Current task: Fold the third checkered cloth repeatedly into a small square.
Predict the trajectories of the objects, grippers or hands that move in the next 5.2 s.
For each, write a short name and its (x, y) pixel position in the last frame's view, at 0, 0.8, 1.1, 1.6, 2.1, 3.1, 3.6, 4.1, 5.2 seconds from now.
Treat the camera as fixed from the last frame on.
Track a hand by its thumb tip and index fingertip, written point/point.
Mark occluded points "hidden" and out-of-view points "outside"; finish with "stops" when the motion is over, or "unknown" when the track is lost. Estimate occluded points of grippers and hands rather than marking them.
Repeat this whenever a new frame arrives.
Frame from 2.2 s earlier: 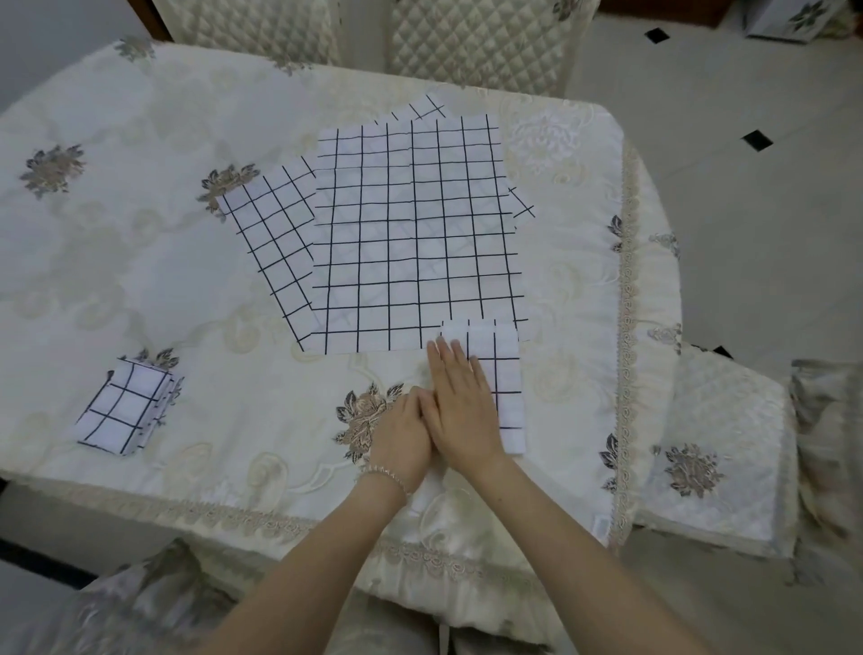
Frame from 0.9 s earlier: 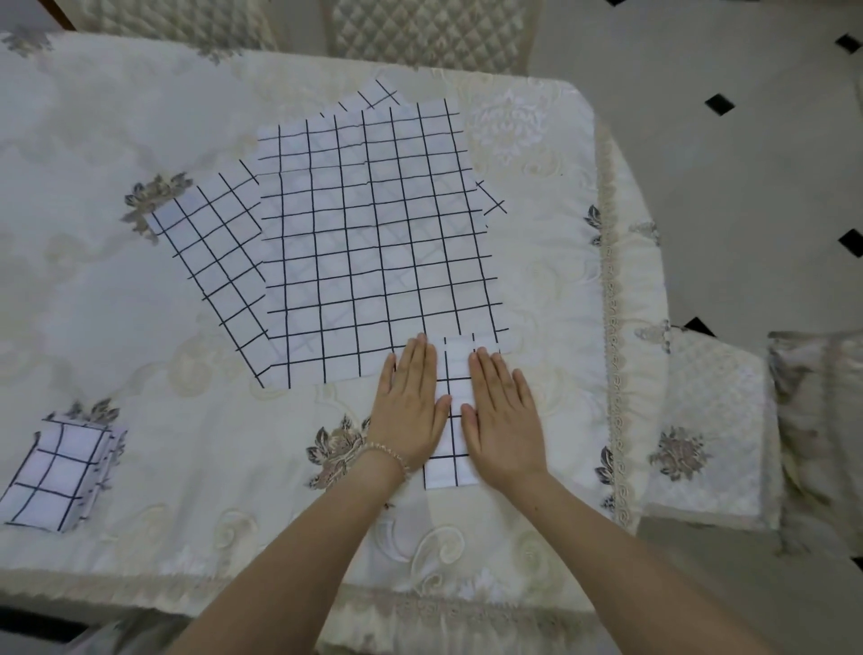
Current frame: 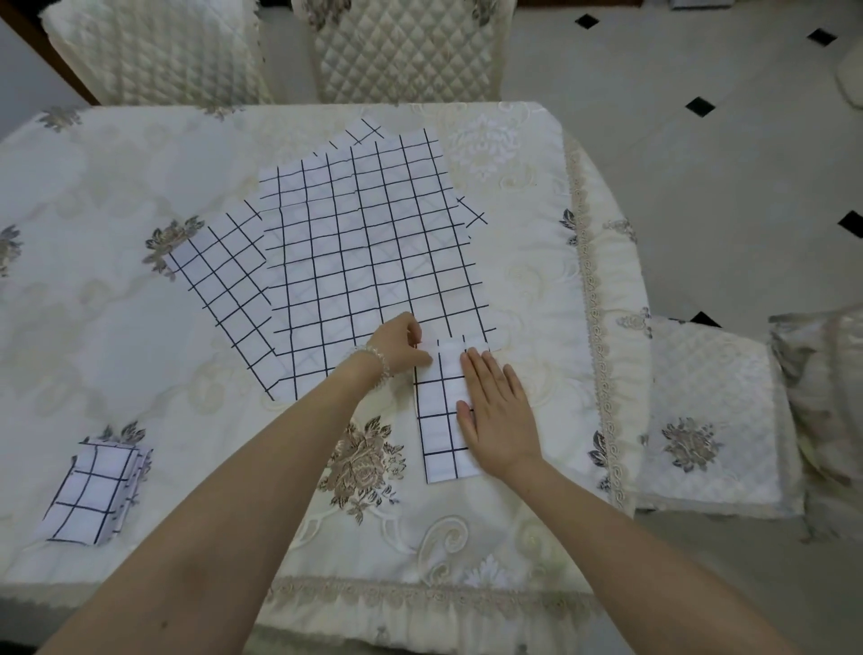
white checkered cloth: (457, 409) (416, 449) (415, 447) (424, 445) (458, 433) (457, 433) stops
left hand: (428, 358)/(417, 342) (371, 487)/(354, 470) (374, 489)/(355, 472) (374, 476)/(370, 454) (455, 466)/(462, 445) (428, 470)/(443, 433) (437, 441)/(423, 401) (435, 445)/(424, 400) (426, 458)/(419, 444)
right hand: (462, 402)/(469, 359) (430, 444)/(436, 401) (419, 444)/(426, 397) (463, 460)/(451, 419) (512, 441)/(493, 415) (473, 434)/(473, 396) (472, 435)/(472, 392) (452, 430)/(457, 389) (459, 434)/(466, 390)

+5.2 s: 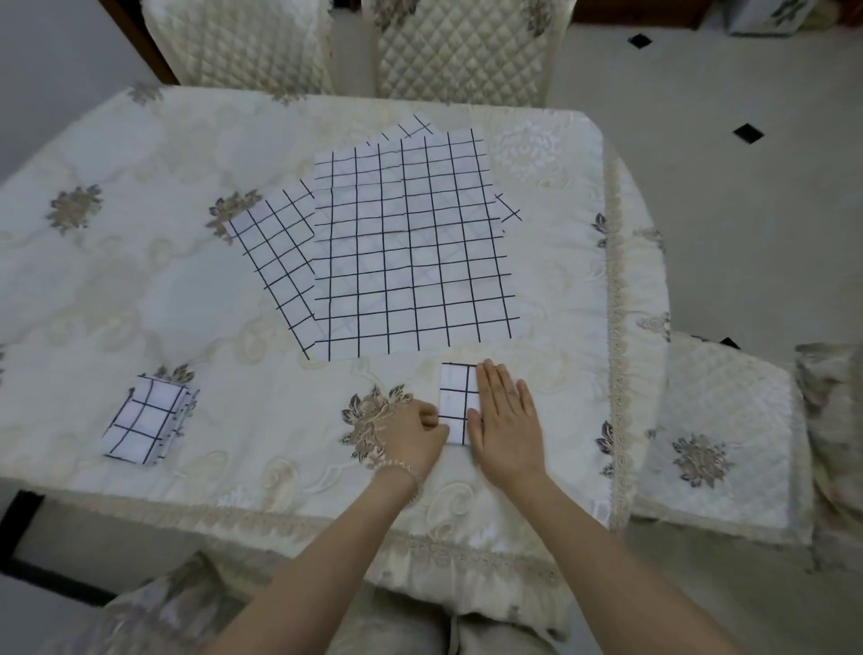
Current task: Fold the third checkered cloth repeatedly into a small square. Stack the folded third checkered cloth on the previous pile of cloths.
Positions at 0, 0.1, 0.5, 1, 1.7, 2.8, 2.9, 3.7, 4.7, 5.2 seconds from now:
white checkered cloth: (468, 404) (468, 404) (472, 397) (413, 370) (136, 407) (144, 422) stops
white checkered cloth: (410, 239) (410, 239) (410, 239) (410, 239) (410, 239) (410, 239) (410, 239) (410, 239) (403, 256) (439, 257)
left hand: (443, 425)/(437, 412) (451, 430)/(447, 426) (440, 417)/(440, 415) (364, 370)/(362, 369) (105, 436)/(107, 438) (131, 435)/(130, 422) (132, 435)/(131, 423) (342, 364)/(350, 330) (328, 320)/(348, 305) (272, 211)/(273, 220)
right hand: (475, 407)/(486, 369) (475, 406)/(486, 369) (488, 387)/(493, 352) (453, 357)/(455, 351) (174, 379)/(160, 381) (144, 419)/(132, 388) (145, 419)/(136, 388) (389, 341)/(386, 306) (504, 298)/(497, 299) (593, 237)/(604, 220)

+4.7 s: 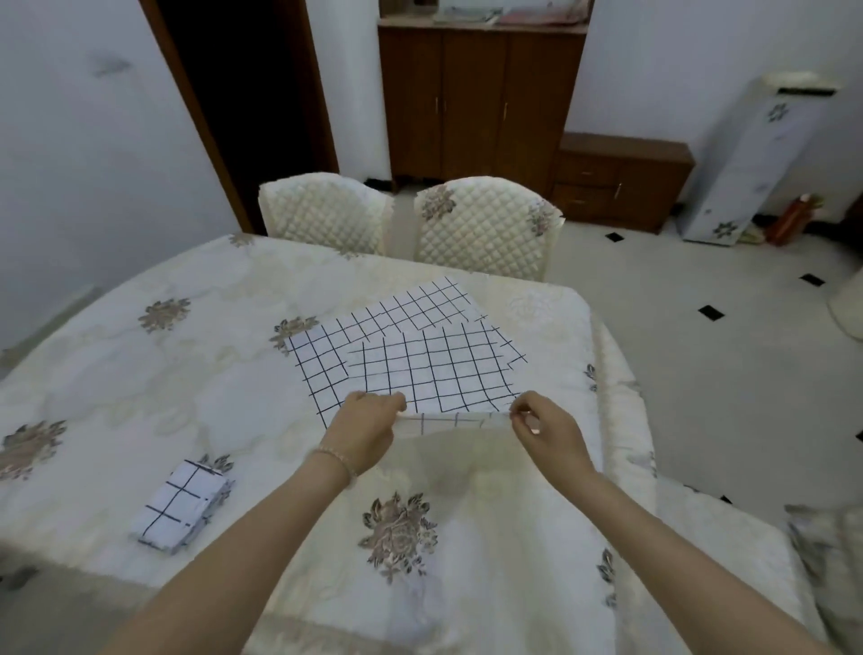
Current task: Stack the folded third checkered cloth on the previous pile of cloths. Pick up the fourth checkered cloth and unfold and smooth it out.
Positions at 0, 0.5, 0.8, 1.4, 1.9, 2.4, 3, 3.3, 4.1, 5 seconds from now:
white checkered cloth: (434, 380) (473, 384) (492, 379) (475, 441) (461, 502) stops
left hand: (379, 422)/(397, 412) (383, 340)/(383, 345) (404, 378)/(387, 350) (374, 349)/(366, 348) (387, 392)/(377, 379) (394, 404)/(384, 382) (443, 404)/(440, 381) (405, 392)/(398, 369) (393, 451)/(389, 424) (427, 558)/(425, 517)
right hand: (519, 418)/(514, 418) (584, 377)/(590, 367) (607, 327)/(601, 325) (572, 346)/(589, 363) (539, 404)/(549, 404) (529, 409)/(536, 410) (469, 399)/(478, 379) (521, 402)/(537, 383) (518, 459)/(532, 436) (468, 548)/(484, 510)

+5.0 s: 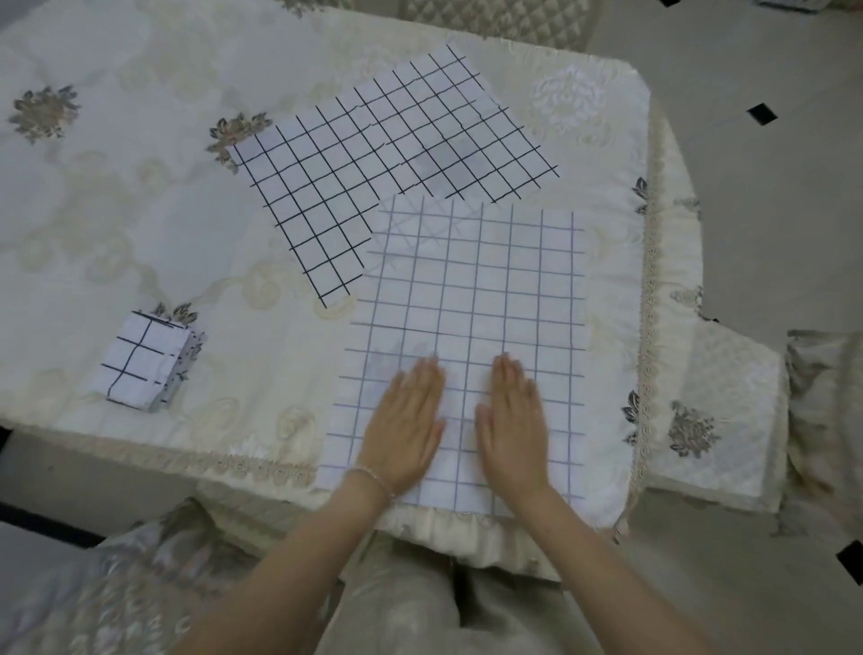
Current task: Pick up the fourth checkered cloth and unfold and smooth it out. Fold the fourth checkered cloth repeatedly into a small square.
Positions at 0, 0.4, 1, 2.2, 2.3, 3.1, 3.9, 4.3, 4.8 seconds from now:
white checkered cloth: (468, 346) (468, 346) (467, 345) (480, 313) (475, 308) (477, 289) (470, 332) (468, 329) (465, 326)
left hand: (439, 410)/(434, 368) (385, 428)/(377, 385) (433, 495)/(429, 494) (410, 365)/(412, 358) (395, 351)/(387, 353) (384, 315)/(360, 326) (372, 319)/(372, 328) (372, 313)/(357, 331) (376, 316)/(346, 314)
right hand: (485, 399)/(502, 359) (518, 432)/(533, 389) (527, 441)/(540, 389) (573, 386)/(575, 394) (590, 368)/(595, 375) (597, 308)/(630, 331) (569, 312)/(585, 325) (572, 308)/(588, 321) (568, 308)/(591, 280)

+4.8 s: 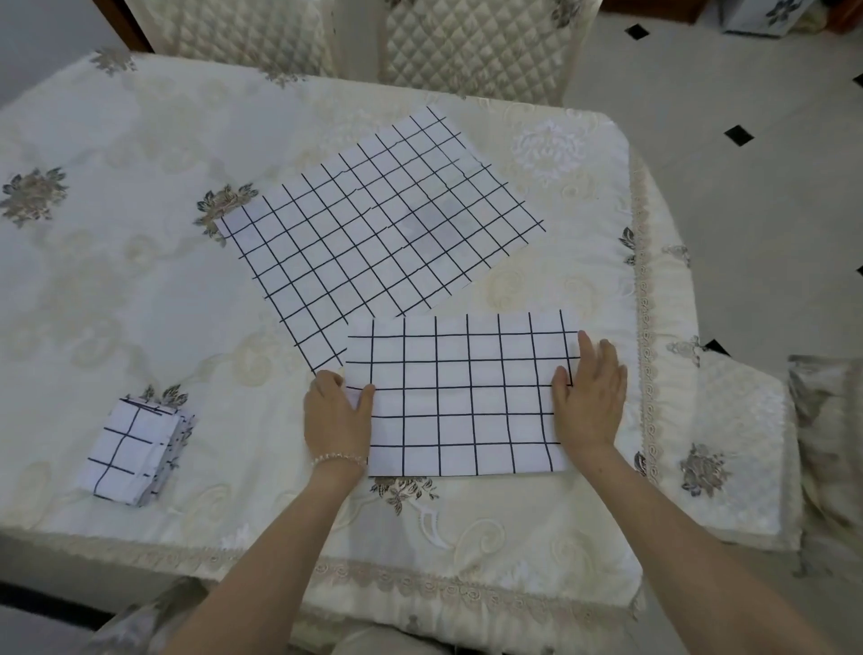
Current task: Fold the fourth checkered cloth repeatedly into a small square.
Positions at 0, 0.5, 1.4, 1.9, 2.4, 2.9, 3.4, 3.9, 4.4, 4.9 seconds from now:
white checkered cloth: (461, 393) (465, 395) (465, 395) (465, 395) (465, 395) (465, 395) (465, 395) (468, 400) (473, 402) (517, 411)
left hand: (369, 388)/(339, 388) (528, 384)/(520, 348) (392, 375)/(382, 337) (394, 376)/(382, 336) (450, 402)/(442, 357) (406, 430)/(397, 388) (383, 434)/(371, 396) (361, 469)/(329, 469) (365, 459)/(364, 478) (478, 435)/(483, 441)
right hand: (565, 368)/(586, 338) (565, 368)/(590, 341) (420, 363)/(438, 319) (539, 355)/(557, 321) (485, 380)/(499, 340) (536, 416)/(548, 376) (553, 421)/(568, 382) (561, 428)/(575, 382) (553, 420)/(571, 379) (564, 394)/(560, 374)

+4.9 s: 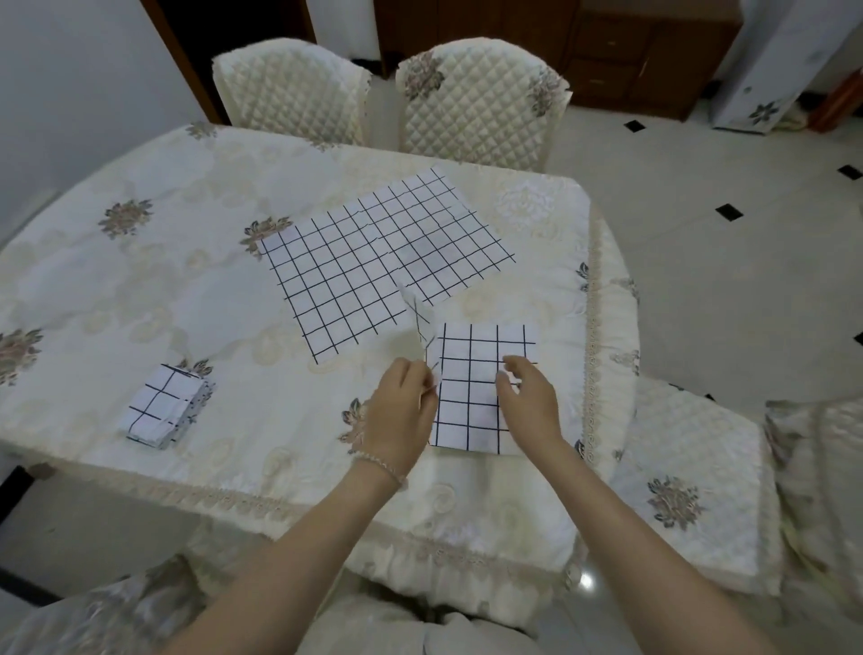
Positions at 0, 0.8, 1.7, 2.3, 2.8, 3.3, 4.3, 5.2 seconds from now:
white checkered cloth: (465, 381) (489, 392) (484, 386) (484, 386) (484, 386) (483, 388) (450, 404) (480, 398)
left hand: (426, 386)/(428, 388) (442, 418)/(445, 401) (461, 397)/(452, 368) (498, 366)/(497, 342) (461, 339)/(458, 317) (450, 332)/(443, 329) (387, 442)/(380, 445) (452, 420)/(446, 427)
right hand: (503, 370)/(505, 359) (527, 402)/(539, 400) (477, 381)/(486, 355) (508, 379)/(519, 352) (506, 382)/(518, 351) (506, 380)/(517, 352) (460, 402)/(468, 371) (458, 381)/(463, 394)

